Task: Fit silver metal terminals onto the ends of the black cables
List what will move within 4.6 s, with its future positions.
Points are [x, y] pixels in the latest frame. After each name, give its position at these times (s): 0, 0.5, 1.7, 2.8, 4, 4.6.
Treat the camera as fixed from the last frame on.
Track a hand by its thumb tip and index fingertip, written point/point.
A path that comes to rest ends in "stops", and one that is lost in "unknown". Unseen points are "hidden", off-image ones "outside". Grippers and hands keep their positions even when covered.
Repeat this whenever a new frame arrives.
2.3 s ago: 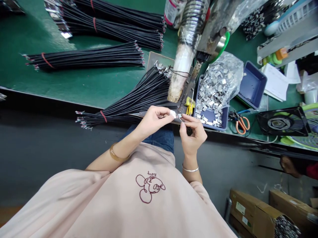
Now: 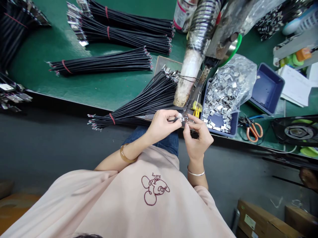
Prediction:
silver metal terminal: [186, 119] [186, 128] [185, 120] [186, 118] hidden hidden
left hand: [181, 121]/[179, 125] [180, 128]/[178, 131] [182, 123]/[182, 125] [183, 121]/[182, 124] [178, 118]/[180, 119] [180, 126]/[179, 127]
right hand: [186, 125]/[186, 126] [189, 124]/[190, 126] [207, 129]/[208, 123] [185, 125]/[186, 126] [213, 114]/[216, 118] [189, 126]/[189, 126]

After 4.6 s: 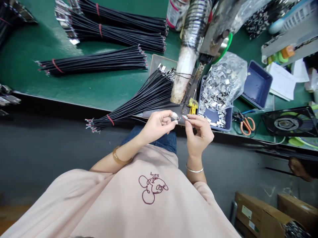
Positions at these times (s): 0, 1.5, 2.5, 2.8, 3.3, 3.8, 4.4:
silver metal terminal: [185, 117] [181, 118] [183, 113] [183, 113] [184, 117] [182, 123] [181, 123]
left hand: [178, 122]/[176, 123] [179, 119]/[178, 123] [181, 115]/[180, 115] [179, 116]/[178, 119] [179, 120]/[179, 121] [182, 127]/[175, 131] [176, 126]/[177, 129]

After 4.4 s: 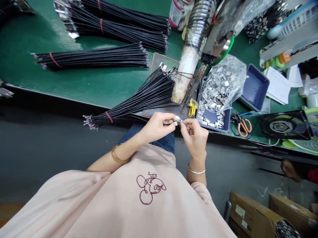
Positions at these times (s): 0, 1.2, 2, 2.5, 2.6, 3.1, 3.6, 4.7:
silver metal terminal: [181, 122] [182, 114] hidden hidden hidden hidden hidden hidden
silver metal terminal: hidden hidden hidden hidden hidden [194, 118] [188, 118] [183, 114]
left hand: [176, 126]/[177, 128] [178, 115]/[177, 118] [175, 123]/[176, 124] [174, 117]/[175, 118] [177, 126]/[178, 128] [181, 121]/[179, 122] [182, 124]/[181, 125] [179, 117]/[180, 118]
right hand: [184, 123]/[184, 124] [183, 121]/[182, 122] [218, 115]/[220, 115] [210, 110]/[211, 113] [210, 112]/[211, 115] [197, 119]/[198, 122] [192, 122]/[191, 123] [184, 121]/[183, 121]

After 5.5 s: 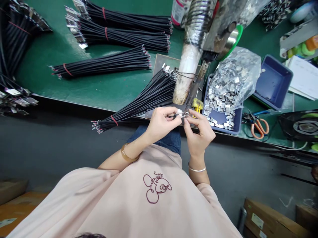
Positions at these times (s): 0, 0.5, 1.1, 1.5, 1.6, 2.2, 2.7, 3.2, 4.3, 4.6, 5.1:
silver metal terminal: [186, 114] [187, 116] [184, 120] [185, 118] [185, 116] [185, 117] [188, 119] [187, 123] [186, 115] [186, 114] [185, 120]
left hand: [180, 117]/[183, 118] [181, 119]/[181, 121] [181, 123]/[179, 126] [181, 121]/[181, 125] [181, 120]/[182, 123] [178, 118]/[184, 117] [180, 123]/[183, 125] [179, 125]/[173, 134] [180, 118]/[177, 123] [180, 116]/[178, 121] [180, 122]/[180, 126]
right hand: [186, 120]/[185, 121] [186, 120]/[185, 121] [188, 122]/[187, 123] [186, 122]/[185, 122] [186, 121]/[184, 121] [184, 120]/[183, 120] [188, 123]/[187, 123] [186, 127]/[188, 125] [186, 121]/[185, 121] [185, 121]/[183, 122] [198, 124]/[198, 124]

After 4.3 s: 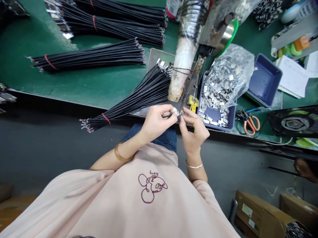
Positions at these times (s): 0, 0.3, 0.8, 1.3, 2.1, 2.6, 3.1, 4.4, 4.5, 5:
silver metal terminal: hidden hidden hidden hidden hidden [199, 117] [180, 123] [178, 116] [180, 114] [180, 117]
left hand: [175, 115]/[173, 120] [176, 113]/[174, 119] [175, 120]/[175, 124] [166, 107]/[169, 107] [171, 113]/[173, 116] [174, 121]/[175, 122] [178, 122]/[178, 124] [175, 120]/[173, 126] [175, 120]/[172, 125] [174, 122]/[170, 126]
right hand: [182, 119]/[180, 119] [181, 119]/[179, 120] [194, 122]/[194, 122] [210, 118]/[213, 121] [213, 116]/[212, 118] [201, 119]/[202, 122] [183, 123]/[185, 127] [179, 120]/[178, 120] [184, 119]/[182, 118] [183, 124]/[183, 124]

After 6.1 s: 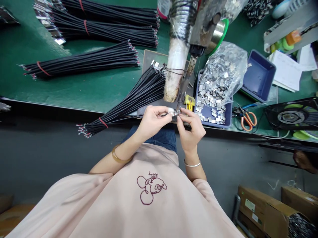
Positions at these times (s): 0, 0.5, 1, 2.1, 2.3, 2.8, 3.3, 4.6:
silver metal terminal: [177, 112] [178, 112] [178, 115] [179, 113] [179, 112] [180, 118] [176, 120] [177, 114]
left hand: [174, 116]/[176, 117] [174, 116]/[176, 116] [172, 119]/[176, 120] [174, 117]/[176, 118] [173, 117]/[176, 118] [172, 120]/[175, 122] [171, 123]/[171, 128] [171, 117]/[171, 121]
right hand: [179, 118]/[178, 118] [179, 117]/[178, 119] [188, 121]/[188, 121] [181, 120]/[180, 119] [181, 118]/[180, 118] [199, 119]/[200, 119] [180, 121]/[177, 117] [181, 121]/[180, 122]

